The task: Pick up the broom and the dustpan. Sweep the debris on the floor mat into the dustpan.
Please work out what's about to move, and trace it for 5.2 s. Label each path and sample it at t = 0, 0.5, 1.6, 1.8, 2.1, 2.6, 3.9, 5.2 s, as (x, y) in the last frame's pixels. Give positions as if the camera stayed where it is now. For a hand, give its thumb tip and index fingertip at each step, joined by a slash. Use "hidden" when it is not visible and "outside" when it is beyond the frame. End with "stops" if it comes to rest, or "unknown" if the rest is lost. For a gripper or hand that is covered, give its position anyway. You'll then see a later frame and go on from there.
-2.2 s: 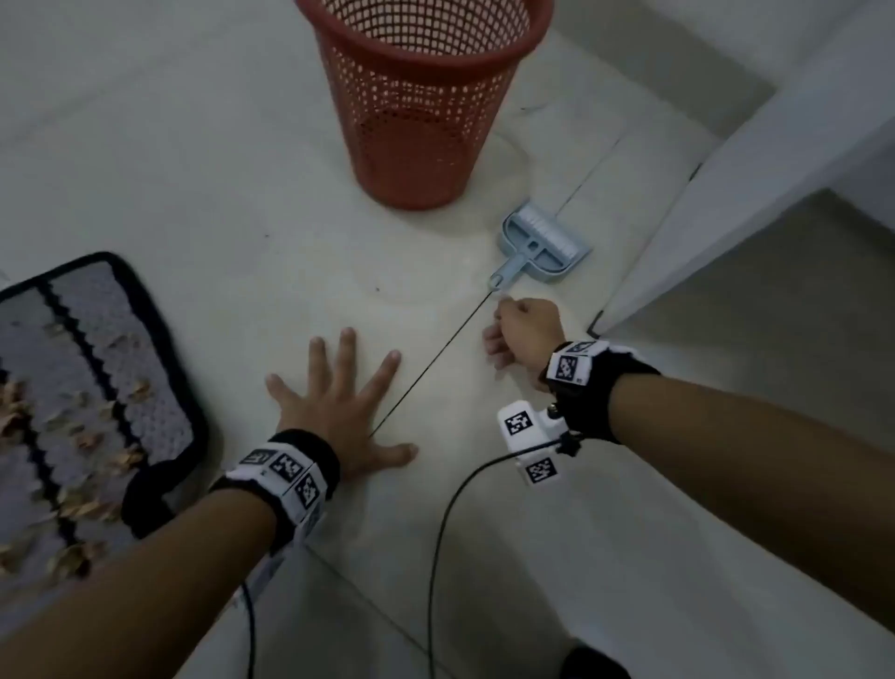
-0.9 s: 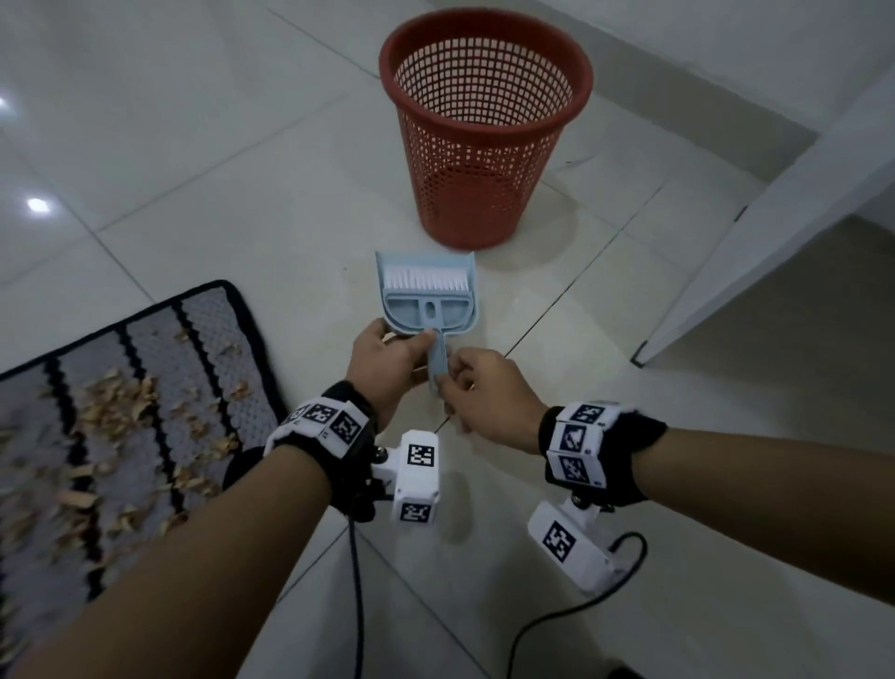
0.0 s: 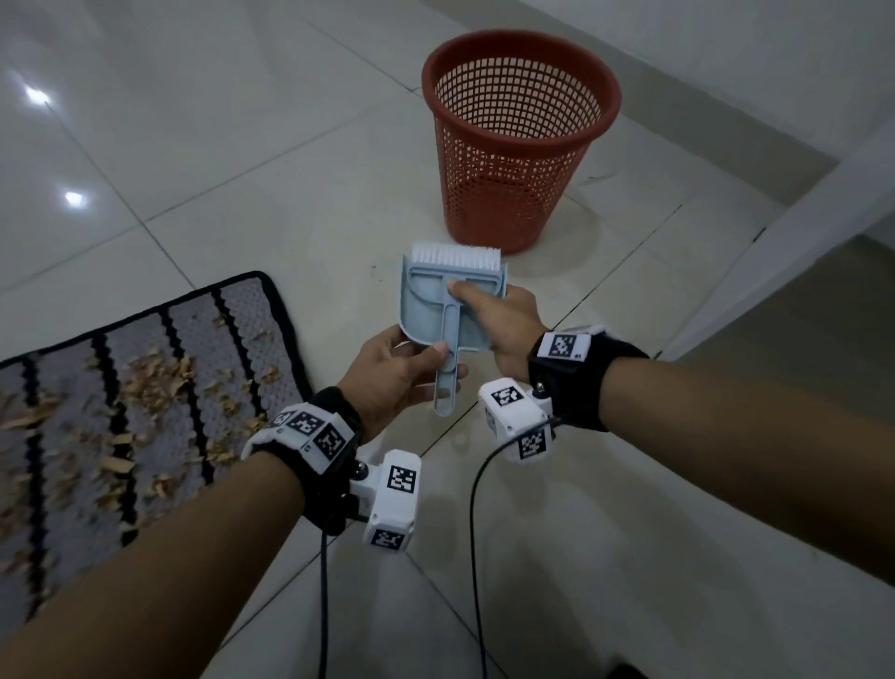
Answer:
light blue dustpan: (436, 311) (352, 334) outside outside outside outside outside outside
small light blue hand brush: (454, 284) (403, 259) outside outside outside outside outside outside
left hand: (444, 348)/(445, 333) (342, 377)/(339, 361) outside outside outside outside outside outside
right hand: (446, 288)/(452, 293) (397, 265)/(411, 276) outside outside outside outside outside outside

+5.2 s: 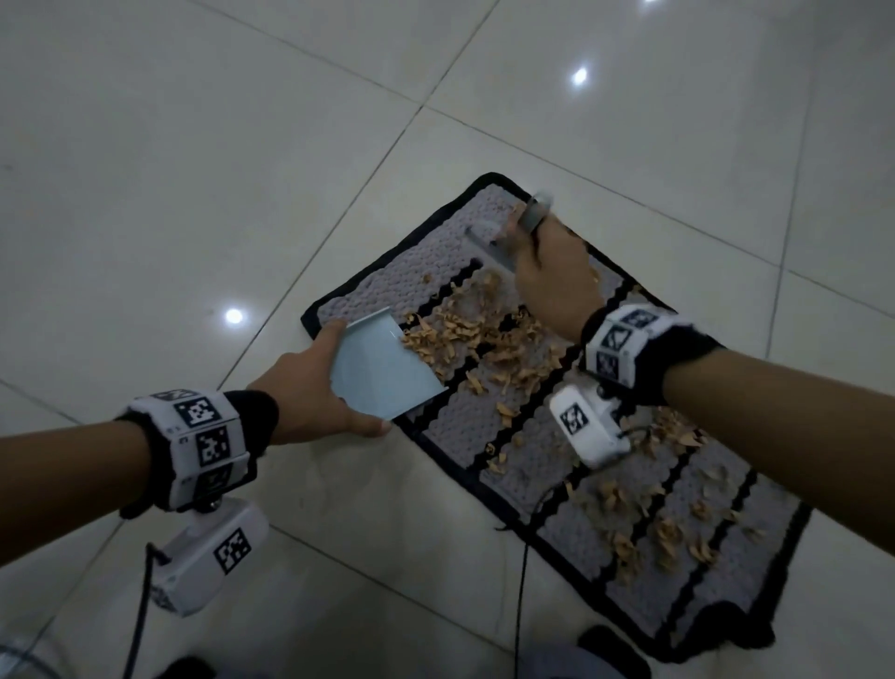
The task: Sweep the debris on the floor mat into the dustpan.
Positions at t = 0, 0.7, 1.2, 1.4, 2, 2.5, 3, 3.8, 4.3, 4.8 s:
light blue dustpan: (382, 368) (394, 369) (393, 371) (393, 372) (383, 390) (381, 392) (381, 392) (388, 392) (424, 385) (421, 382)
small light blue hand brush: (498, 242) (492, 238) (521, 193) (489, 230) (427, 265) (484, 354) (483, 348) (464, 335) (553, 277) (456, 334)
left hand: (391, 421)/(348, 320) (404, 421)/(355, 319) (405, 424)/(355, 324) (402, 424)/(353, 327) (394, 450)/(342, 340) (386, 457)/(345, 341) (387, 455)/(344, 342) (391, 452)/(347, 338) (429, 441)/(384, 333) (435, 442)/(395, 345)
right hand: (515, 225)/(509, 239) (502, 238)/(501, 244) (532, 190)/(530, 195) (491, 226)/(496, 239) (453, 261)/(438, 263) (492, 322)/(487, 336) (482, 318)/(485, 329) (496, 313)/(477, 317) (550, 279)/(552, 294) (456, 347)/(451, 338)

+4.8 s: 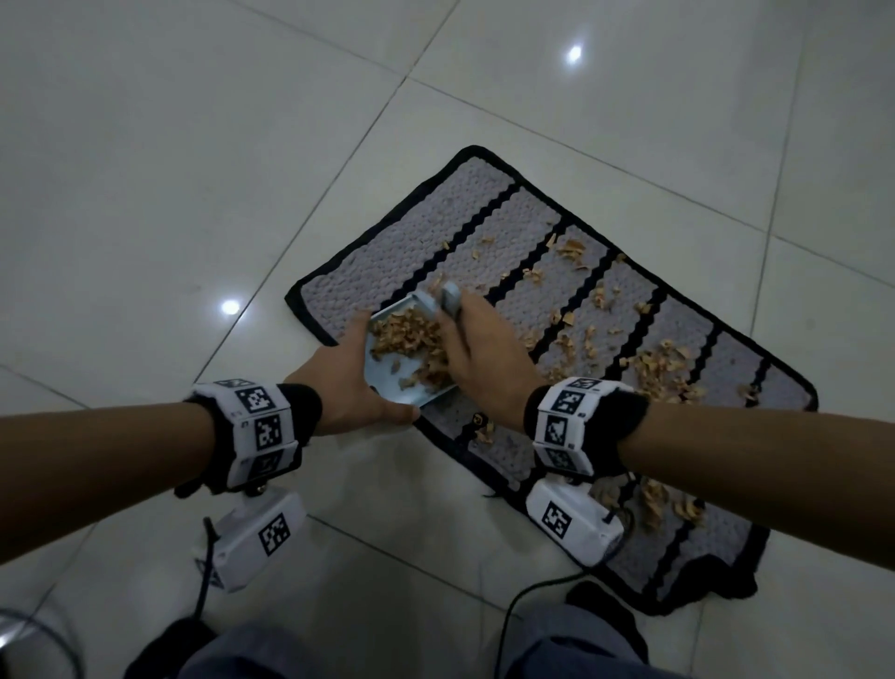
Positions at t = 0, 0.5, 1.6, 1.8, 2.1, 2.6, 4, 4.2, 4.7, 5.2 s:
light blue dustpan: (407, 350) (411, 356) (406, 356) (406, 358) (405, 358) (404, 360) (424, 361) (418, 363) (434, 360) (474, 315)
small light blue hand brush: (439, 300) (458, 244) (525, 399) (522, 332) (515, 413) (530, 379) (448, 309) (438, 316) (463, 308) (558, 283)
left hand: (421, 407)/(381, 315) (422, 408)/(371, 308) (407, 414)/(373, 306) (406, 417)/(371, 307) (408, 419)/(370, 307) (404, 420)/(366, 307) (432, 419)/(379, 317) (434, 418)/(384, 321) (452, 416)/(396, 319) (486, 380)/(437, 266)
right hand: (439, 312)/(435, 305) (484, 240)/(472, 240) (527, 369)/(530, 386) (535, 312)/(526, 321) (513, 383)/(517, 396) (526, 341)/(531, 356) (451, 320)/(450, 311) (440, 328)/(438, 320) (468, 297)/(466, 298) (598, 239)/(577, 249)

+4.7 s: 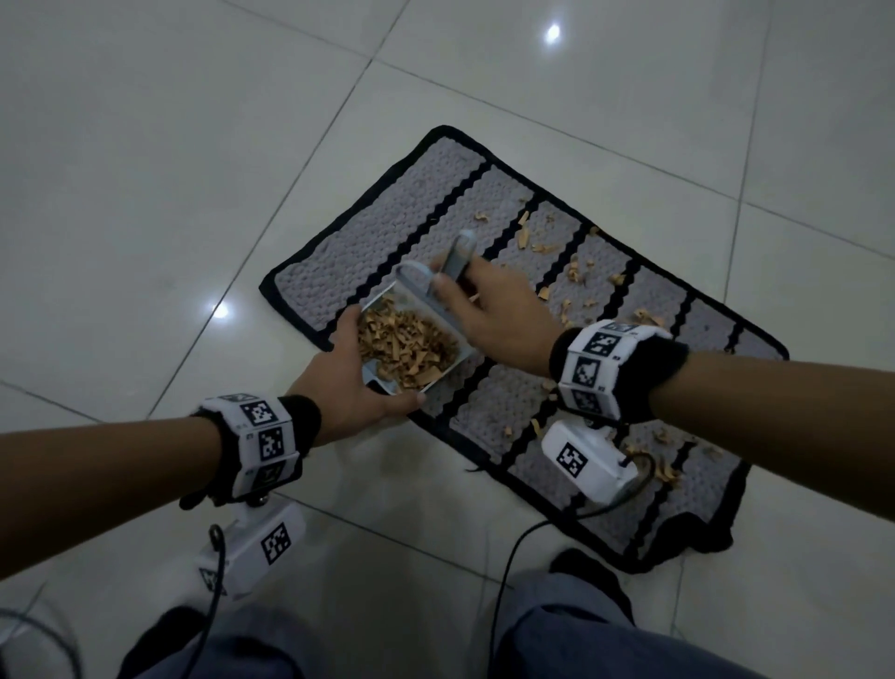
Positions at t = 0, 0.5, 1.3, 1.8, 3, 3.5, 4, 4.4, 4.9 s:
light blue dustpan: (410, 342) (445, 293) (432, 287) (408, 344) (434, 392) (413, 399) (419, 397) (427, 398) (433, 393)
small light blue hand brush: (434, 287) (525, 257) (502, 170) (520, 281) (549, 365) (532, 370) (527, 340) (431, 261) (531, 319)
left hand: (430, 395)/(371, 303) (460, 357)/(408, 248) (438, 350)/(389, 239) (412, 406)/(366, 291) (438, 454)/(392, 343) (421, 461)/(370, 350) (429, 461)/(373, 348) (447, 451)/(373, 358) (449, 453)/(393, 354)
right hand: (437, 275)/(437, 277) (560, 211)/(543, 223) (519, 155)/(507, 151) (540, 275)/(524, 272) (558, 341)/(549, 345) (534, 342)/(534, 350) (530, 314)/(527, 318) (447, 258)/(432, 255) (564, 309)/(543, 305)

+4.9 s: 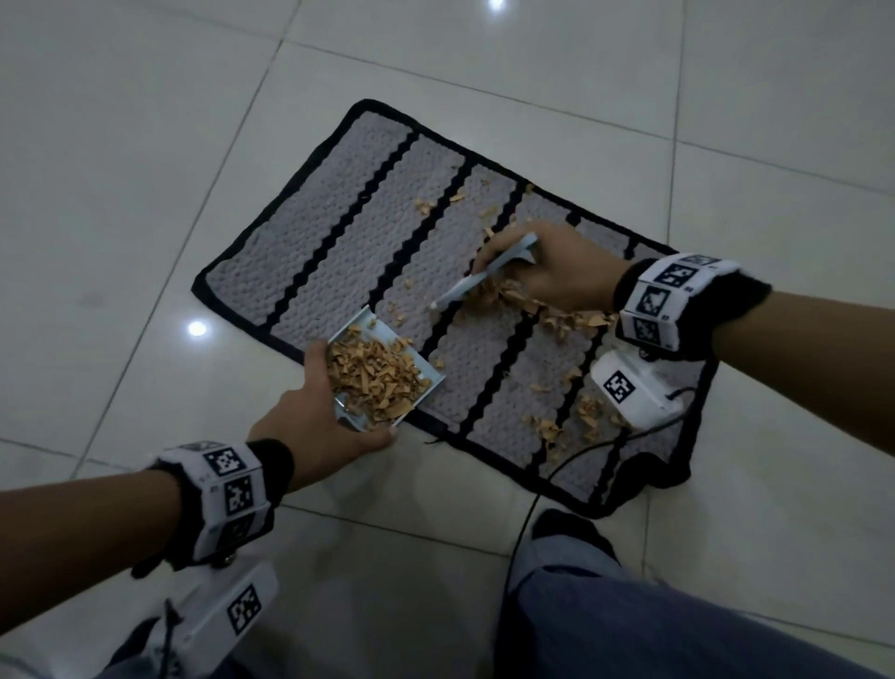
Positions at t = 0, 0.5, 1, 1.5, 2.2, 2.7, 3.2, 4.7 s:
light blue dustpan: (380, 372) (391, 364) (394, 364) (392, 362) (350, 362) (362, 366) (373, 357) (385, 351)
small light blue hand brush: (468, 284) (444, 176) (509, 220) (463, 258) (432, 238) (410, 296) (483, 341) (414, 276)
left hand: (402, 429)/(336, 339) (410, 421)/(339, 327) (411, 420)/(342, 325) (410, 419)/(342, 325) (372, 414)/(301, 326) (377, 422)/(315, 331) (388, 416)/(330, 320) (408, 402)/(332, 322)
right hand: (499, 270)/(479, 268) (459, 175)/(449, 174) (530, 212)/(515, 207) (468, 267)/(469, 276) (445, 235)/(441, 239) (438, 279)/(426, 286) (479, 315)/(487, 324) (452, 268)/(426, 263)

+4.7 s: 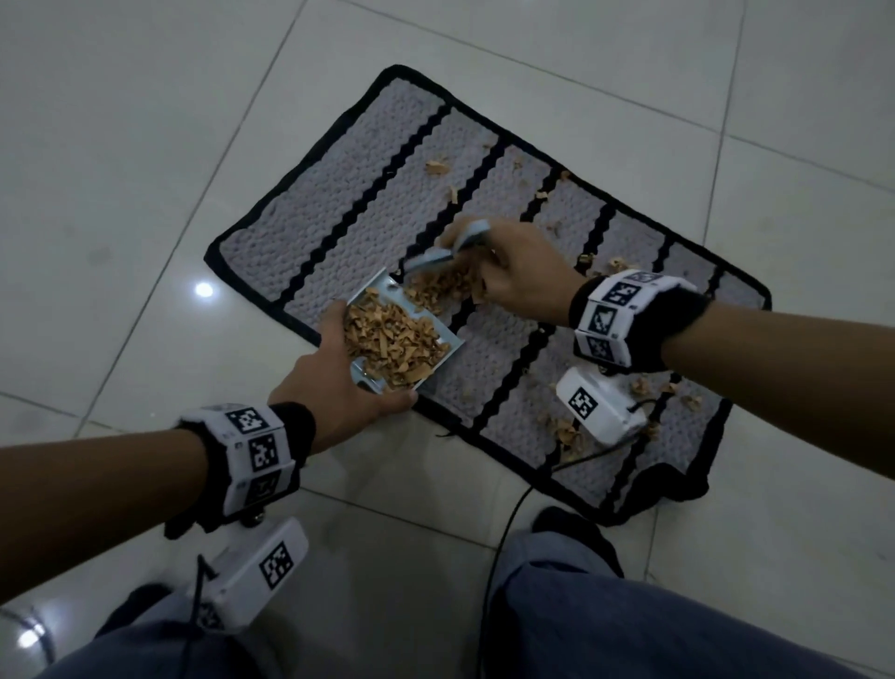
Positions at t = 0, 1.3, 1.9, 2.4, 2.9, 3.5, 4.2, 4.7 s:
light blue dustpan: (399, 335) (404, 322) (403, 298) (391, 304) (402, 308) (453, 308) (479, 335) (404, 376)
small light blue hand brush: (435, 258) (428, 262) (440, 165) (401, 261) (443, 259) (533, 313) (584, 321) (556, 399)
left hand: (419, 390)/(346, 299) (423, 382)/(354, 286) (424, 353)/(344, 265) (417, 355)/(345, 265) (412, 373)/(357, 264) (426, 382)/(435, 247) (457, 416)/(458, 275) (382, 452)/(380, 314)
right hand: (476, 252)/(449, 245) (447, 267)/(446, 263) (455, 167)/(448, 154) (422, 274)/(407, 263) (453, 250)/(448, 242) (565, 304)/(549, 293) (620, 321)/(602, 309) (582, 386)/(565, 389)

